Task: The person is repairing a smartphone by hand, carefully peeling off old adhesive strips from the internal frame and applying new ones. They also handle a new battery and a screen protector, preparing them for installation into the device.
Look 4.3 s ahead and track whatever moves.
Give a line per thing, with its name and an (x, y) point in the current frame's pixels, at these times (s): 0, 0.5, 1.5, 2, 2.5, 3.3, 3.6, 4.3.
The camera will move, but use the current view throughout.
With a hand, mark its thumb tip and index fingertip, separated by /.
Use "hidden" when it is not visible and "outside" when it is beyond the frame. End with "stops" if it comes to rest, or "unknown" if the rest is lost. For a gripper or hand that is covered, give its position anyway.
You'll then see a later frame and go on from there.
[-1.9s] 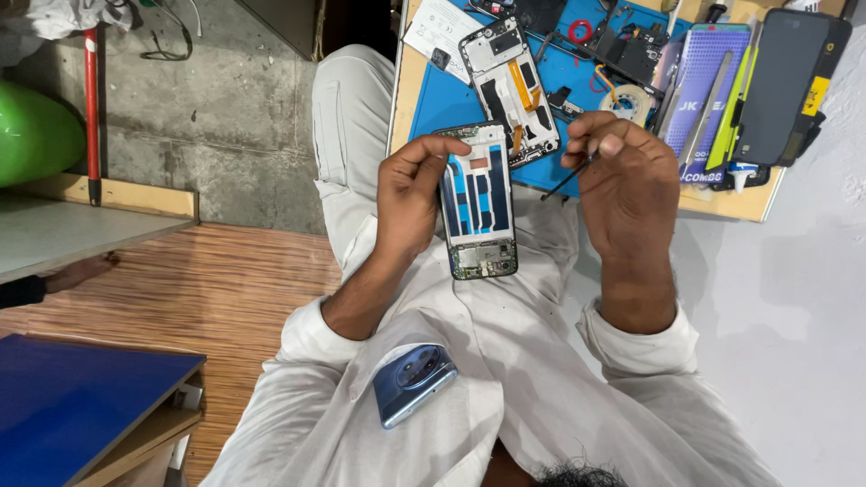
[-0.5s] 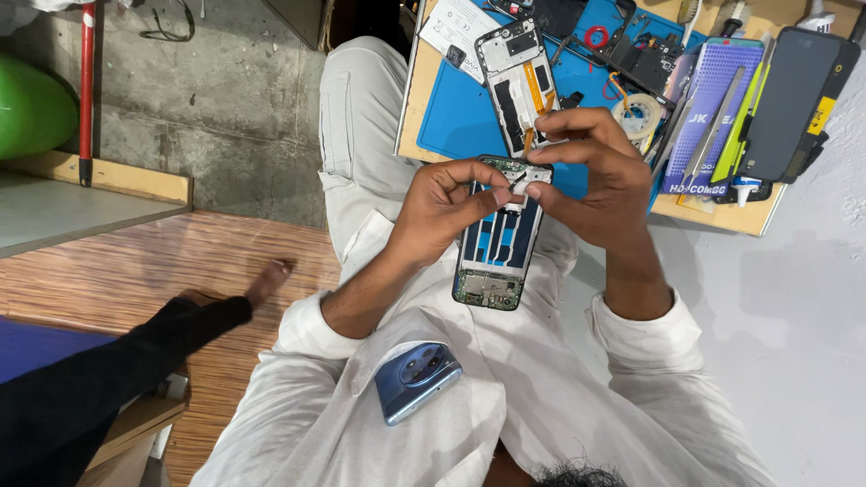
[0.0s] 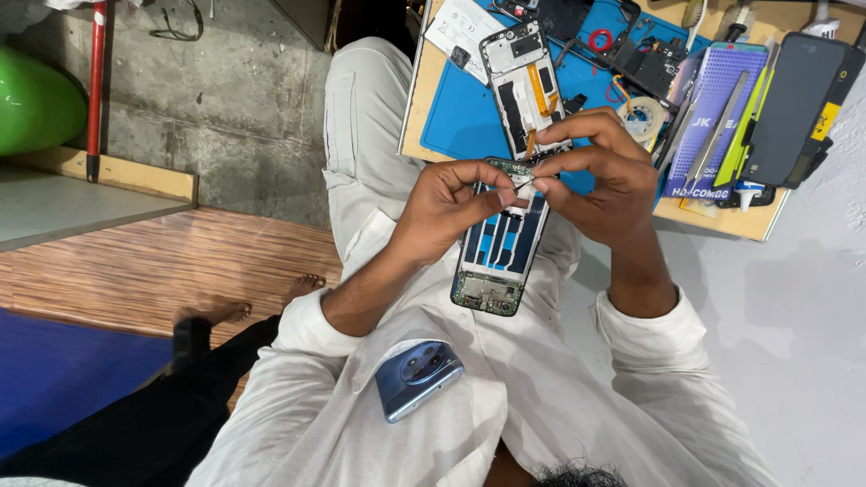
opened smartphone frame with green circuit board and blue adhesive strips: (502, 237) (511, 217) (496, 232) (493, 232) (488, 235) (498, 176) (510, 149) (509, 195)
left hand: (506, 198)/(513, 194) (481, 183)/(520, 139) (488, 192)/(527, 140) (503, 198)/(533, 136) (492, 195)/(536, 137) (371, 50)/(493, 64) (425, 213)/(450, 64) (510, 265)/(472, 133)
right hand: (532, 182)/(542, 167) (609, 281)/(613, 263) (517, 179)/(528, 166) (515, 169)/(528, 167) (523, 168)/(538, 157) (595, 147)/(578, 118) (619, 143)/(604, 115) (600, 179)/(623, 158)

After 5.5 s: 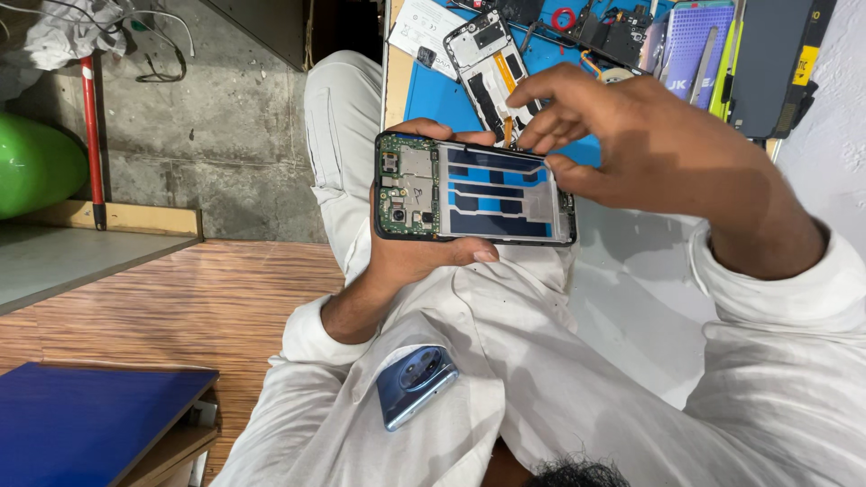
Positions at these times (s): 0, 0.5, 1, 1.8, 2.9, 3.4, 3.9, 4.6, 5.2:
opened smartphone frame with green circuit board and blue adhesive strips: (475, 189) (466, 187) (467, 191) (468, 191) (462, 186) stops
left hand: (495, 256)/(444, 138) (476, 245)/(441, 129) (485, 245)/(451, 136) (478, 235)/(451, 132) (483, 242)/(448, 130) (496, 247)/(447, 131) (493, 244)/(448, 129) (487, 239)/(440, 128) (474, 227)/(447, 117)
right hand: (557, 164)/(530, 98) (533, 150)/(520, 126) (481, 161)/(470, 137) (489, 182)/(477, 164) (503, 154)/(489, 131) (494, 162)/(487, 141) (491, 174)/(492, 155) (491, 166)/(490, 146) (488, 164)/(483, 142)

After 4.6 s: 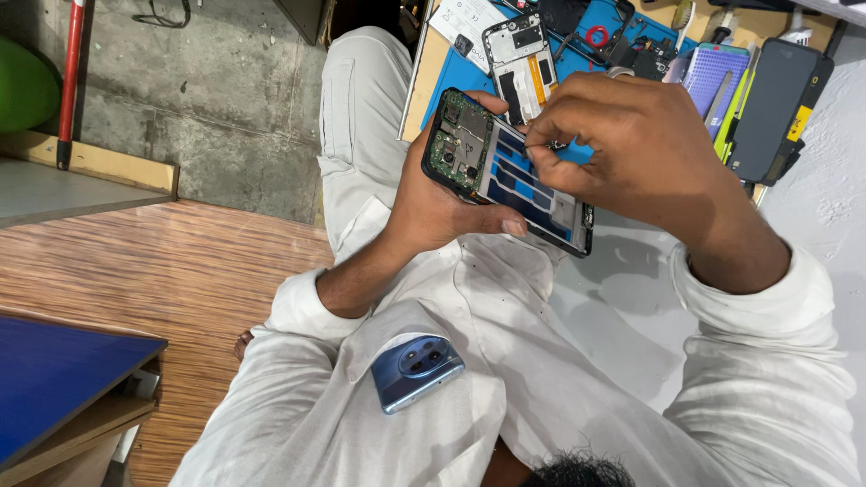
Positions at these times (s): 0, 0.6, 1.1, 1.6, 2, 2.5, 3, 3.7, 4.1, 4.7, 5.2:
opened smartphone frame with green circuit board and blue adhesive strips: (507, 173) (508, 177) (507, 179) (492, 174) (499, 178) (509, 195) (510, 205) (505, 201) (515, 204) (508, 216) (518, 217)
left hand: (526, 233)/(496, 118) (516, 220)/(503, 110) (515, 222)/(502, 112) (495, 226)/(485, 103) (513, 241)/(495, 117) (520, 264)/(504, 136) (528, 269)/(509, 149) (525, 264)/(503, 142) (537, 272)/(516, 149) (498, 280)/(514, 149) (494, 275)/(532, 133)
right hand: (541, 163)/(543, 144) (538, 162)/(536, 140) (537, 152)/(539, 133) (561, 166)/(555, 143) (551, 173)/(557, 121) (544, 181)/(530, 144) (536, 179)/(539, 163) (520, 165)/(528, 144) (523, 181)/(535, 164) (526, 165)/(537, 164) (528, 174)/(530, 161)

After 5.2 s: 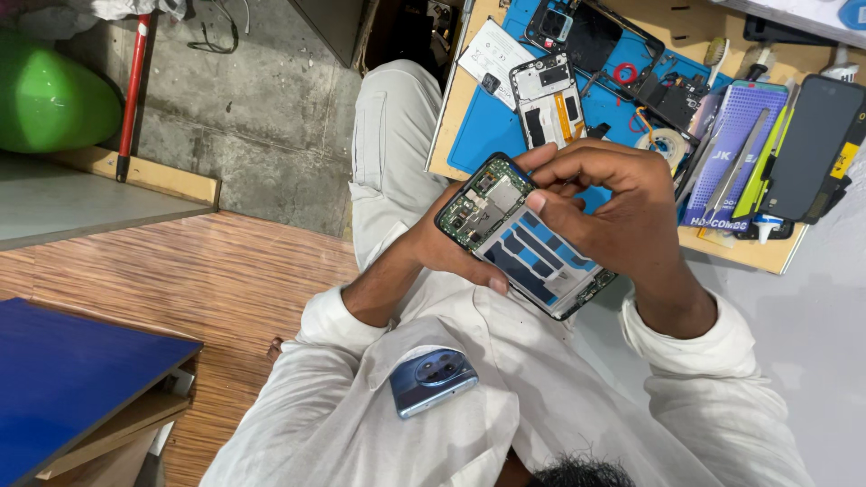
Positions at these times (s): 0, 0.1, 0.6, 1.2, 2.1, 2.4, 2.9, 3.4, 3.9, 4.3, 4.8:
opened smartphone frame with green circuit board and blue adhesive strips: (525, 237) (524, 226) (497, 233) (496, 233) (490, 237) (489, 234) (486, 233) (475, 226) (459, 229) (457, 239) (457, 236)
left hand: (501, 291)/(540, 157) (514, 259)/(532, 162) (493, 207)/(507, 193) (497, 214)/(510, 190) (502, 226)/(514, 185) (504, 232)/(517, 185) (505, 234)/(517, 187) (501, 231)/(505, 198) (497, 234)/(492, 204) (495, 237)/(484, 216) (498, 234)/(484, 214)
right hand: (535, 196)/(537, 184) (536, 195)/(539, 181) (527, 202)/(521, 192) (527, 211)/(540, 191) (517, 216)/(540, 212) (514, 220)/(540, 211) (510, 224)/(535, 215) (503, 218)/(528, 217) (504, 217)/(519, 222) (503, 229)/(517, 235) (497, 238)/(519, 235)

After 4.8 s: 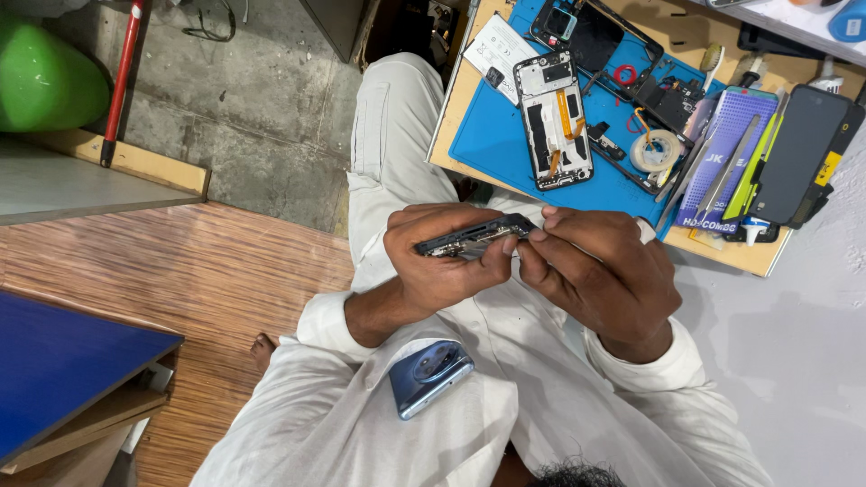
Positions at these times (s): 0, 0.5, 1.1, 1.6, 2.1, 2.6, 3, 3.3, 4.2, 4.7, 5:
opened smartphone frame with green circuit board and blue adhesive strips: (474, 237) (478, 206) (469, 209) (459, 207) (456, 205) (446, 202) (448, 197) (443, 196) (352, 190) (326, 201) (392, 185)
left hand: (514, 237)/(501, 216) (493, 177)/(491, 170) (484, 181)/(452, 158) (484, 200)/(442, 172) (482, 198)/(444, 177) (473, 188)/(433, 172) (479, 191)/(431, 171) (472, 188)/(423, 169) (339, 156)/(306, 151) (294, 168)/(274, 168) (374, 147)/(371, 124)
right hand: (515, 240)/(539, 238) (506, 178)/(517, 173) (497, 178)/(516, 178) (497, 185)/(508, 185) (491, 193)/(503, 191) (481, 185)/(490, 184) (495, 186)/(510, 171) (491, 187)/(507, 168) outside outside (402, 160)/(403, 137)

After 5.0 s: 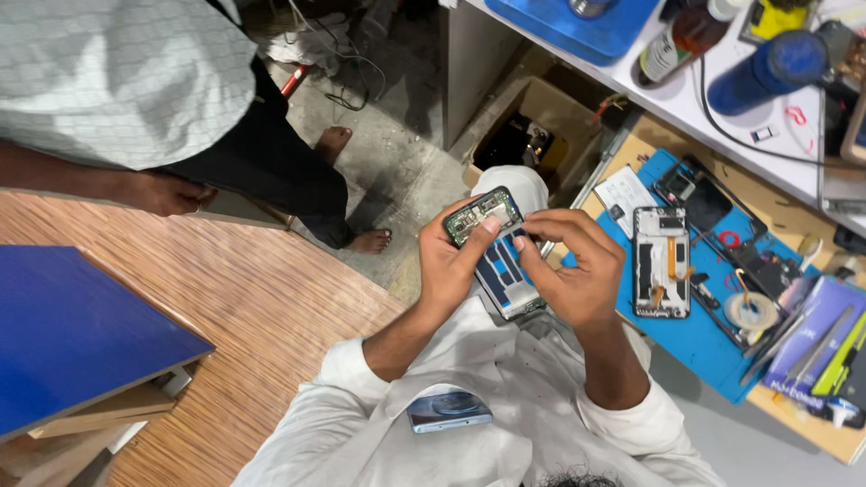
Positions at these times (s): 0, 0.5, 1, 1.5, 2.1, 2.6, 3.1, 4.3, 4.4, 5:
opened smartphone frame with green circuit board and blue adhesive strips: (497, 253) (523, 269) (522, 275) (527, 282) (528, 289) (533, 286) (532, 285) (527, 276) stops
left hand: (494, 220)/(493, 201) (527, 250)/(527, 222) (542, 283)/(541, 249) (549, 289)/(549, 256) (551, 294)/(552, 264) (554, 288)/(554, 261) (554, 289)/(554, 258) (550, 284)/(546, 250) (549, 284)/(545, 250) (543, 276)/(544, 240)
right hand: (519, 237)/(528, 221) (553, 252)/(565, 246) (561, 269)/(578, 257) (569, 269)/(582, 264) (570, 275)/(582, 266) (570, 271)/(582, 263) (567, 269)/(580, 261) (564, 263)/(582, 255) stops

